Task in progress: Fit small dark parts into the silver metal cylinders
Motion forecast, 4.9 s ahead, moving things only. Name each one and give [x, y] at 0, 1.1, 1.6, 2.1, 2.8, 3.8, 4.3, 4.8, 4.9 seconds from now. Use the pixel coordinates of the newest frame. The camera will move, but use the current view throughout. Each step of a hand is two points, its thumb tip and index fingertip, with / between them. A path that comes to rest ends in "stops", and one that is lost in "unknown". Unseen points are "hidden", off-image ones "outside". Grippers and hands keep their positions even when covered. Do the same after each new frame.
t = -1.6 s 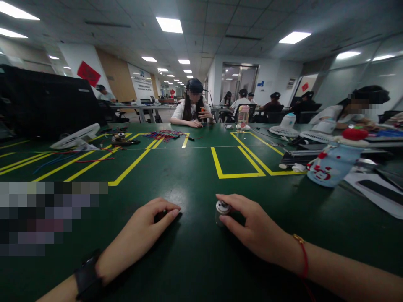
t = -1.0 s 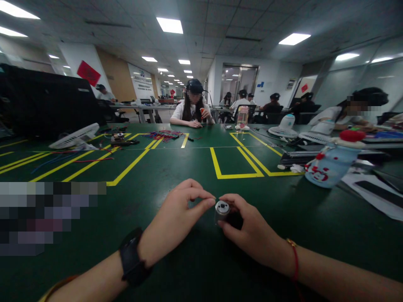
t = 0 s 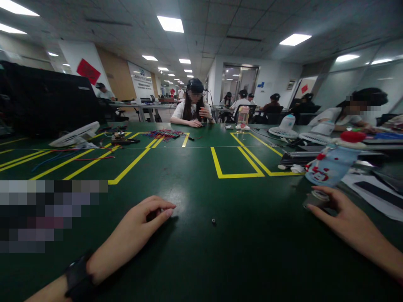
silver metal cylinder: [315, 200] [314, 201] [314, 201] [314, 201] [220, 213] stops
small dark ring-shaped part: [213, 221] [319, 188] [323, 191] [285, 196] [220, 205] [213, 223] hidden hidden hidden
left hand: [174, 211]/[177, 210] [174, 211]/[177, 211] [175, 212]/[177, 210] [174, 212]/[177, 211] [191, 212]/[195, 209] [210, 222]/[215, 222] [209, 220]/[211, 226] [212, 222]/[214, 227] [212, 227]/[214, 226]
right hand: [311, 206]/[316, 188] [322, 189]/[324, 189] [325, 192]/[328, 193] [318, 198]/[315, 188] [223, 225]/[219, 190] [225, 226]/[218, 203] stops

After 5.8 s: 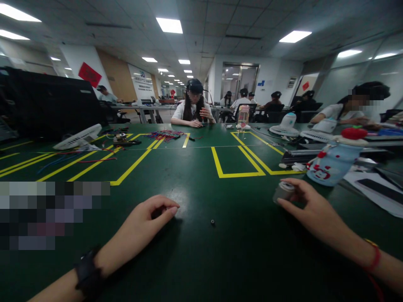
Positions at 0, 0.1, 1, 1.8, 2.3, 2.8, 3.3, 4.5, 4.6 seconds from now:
silver metal cylinder: [283, 193] [301, 195] [318, 198] [318, 198] [318, 198] [223, 213] [222, 210] [306, 197] [318, 199]
small dark ring-shaped part: [213, 222] [213, 222] [257, 187] [325, 189] [298, 193] [264, 197] [221, 203] [211, 222] [211, 222]
left hand: [179, 207]/[182, 209] [177, 206]/[179, 210] [181, 213]/[181, 216] [182, 215]/[184, 217] [183, 215]/[184, 217] [182, 214]/[183, 218] [219, 205]/[223, 205] [174, 210]/[176, 209] [172, 209]/[174, 210]
right hand: [281, 200]/[284, 182] [296, 201]/[300, 185] [263, 193]/[261, 190] [329, 189]/[330, 189] [328, 197]/[322, 184] [231, 219]/[219, 196] [221, 227]/[220, 196] [301, 200]/[302, 184] [314, 201]/[315, 187]

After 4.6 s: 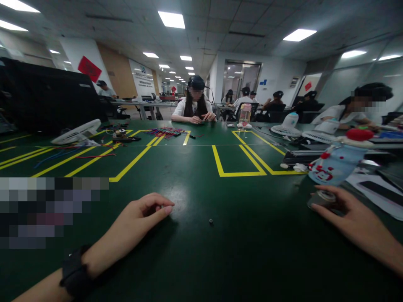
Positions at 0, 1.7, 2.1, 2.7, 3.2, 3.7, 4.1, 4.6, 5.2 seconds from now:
silver metal cylinder: [320, 200] [319, 202] [236, 216] [224, 214] [222, 215] [222, 214] [307, 197] [320, 202] [320, 202]
small dark ring-shaped part: [211, 221] hidden hidden hidden [222, 199] [213, 223] [213, 222] [213, 222] [295, 183]
left hand: [171, 208]/[173, 208] [173, 209]/[175, 212] [177, 212]/[178, 216] [225, 204]/[228, 207] [220, 202]/[224, 202] [215, 225]/[216, 217] [179, 211]/[183, 204] [181, 213]/[183, 206] [182, 214]/[184, 210]

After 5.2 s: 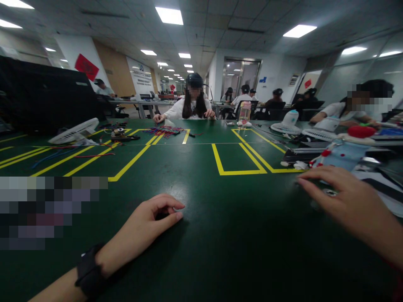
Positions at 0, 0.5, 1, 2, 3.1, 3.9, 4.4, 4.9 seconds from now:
silver metal cylinder: [324, 198] [324, 198] [324, 198] [226, 213] [267, 196] [317, 199] stops
small dark ring-shaped part: [297, 180] [331, 189] [299, 194] [224, 205] [218, 221] [238, 202] [323, 187] hidden
left hand: [182, 212]/[185, 208] [183, 214]/[185, 210] [182, 214]/[185, 210] [191, 213]/[195, 209] [188, 211]/[193, 200] [176, 210]/[180, 210] [178, 212]/[181, 214] [179, 212]/[182, 215]
right hand: [302, 186]/[299, 182] [332, 188]/[336, 190] [332, 193]/[328, 185] [226, 225]/[218, 201] [266, 205]/[264, 183] [245, 206]/[241, 204] [325, 190]/[326, 190] unknown

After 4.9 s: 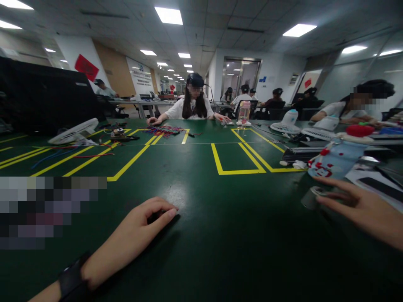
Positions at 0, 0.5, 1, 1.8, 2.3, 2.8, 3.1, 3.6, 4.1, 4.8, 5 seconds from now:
silver metal cylinder: [312, 198] [223, 213] [223, 209] [289, 193] [322, 199] [322, 199] [322, 199] [322, 199] [322, 199] [220, 214] [217, 211]
small dark ring-shaped part: hidden hidden hidden [213, 218] [213, 218] [315, 179] hidden hidden hidden [219, 206] [217, 206]
left hand: [177, 211]/[180, 214] [178, 210]/[181, 214] [223, 199]/[226, 202] [168, 209]/[172, 204] [167, 213]/[170, 209] [168, 214]/[172, 211] [167, 215]/[172, 212] [166, 216]/[172, 213] [166, 214]/[171, 215] [166, 218]/[175, 206] [193, 217]/[201, 206]

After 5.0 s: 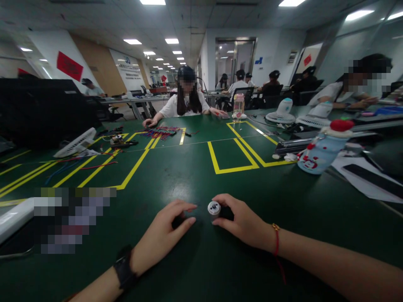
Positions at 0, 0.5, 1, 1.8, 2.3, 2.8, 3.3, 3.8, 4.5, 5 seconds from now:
silver metal cylinder: [214, 211] [215, 207] [216, 205] [302, 189] [301, 182] [299, 174] [320, 178] [308, 180] stops
small dark ring-shaped part: [213, 206] [213, 202] [208, 196] [209, 214] [209, 214] [209, 214] [209, 214] [209, 214] [303, 163] hidden
left hand: [194, 219]/[199, 208] [209, 200]/[213, 202] [206, 196]/[211, 197] [176, 207]/[181, 202] [177, 205]/[182, 206] [177, 206]/[182, 207] [176, 206]/[182, 207] [177, 207]/[183, 208] stops
right hand: [217, 224]/[213, 202] [218, 220]/[214, 202] [221, 218]/[216, 200] [303, 199]/[311, 186] [236, 195]/[230, 182] [304, 177]/[300, 174] [316, 180]/[324, 175] [303, 186]/[315, 166] [291, 172]/[291, 166] unknown

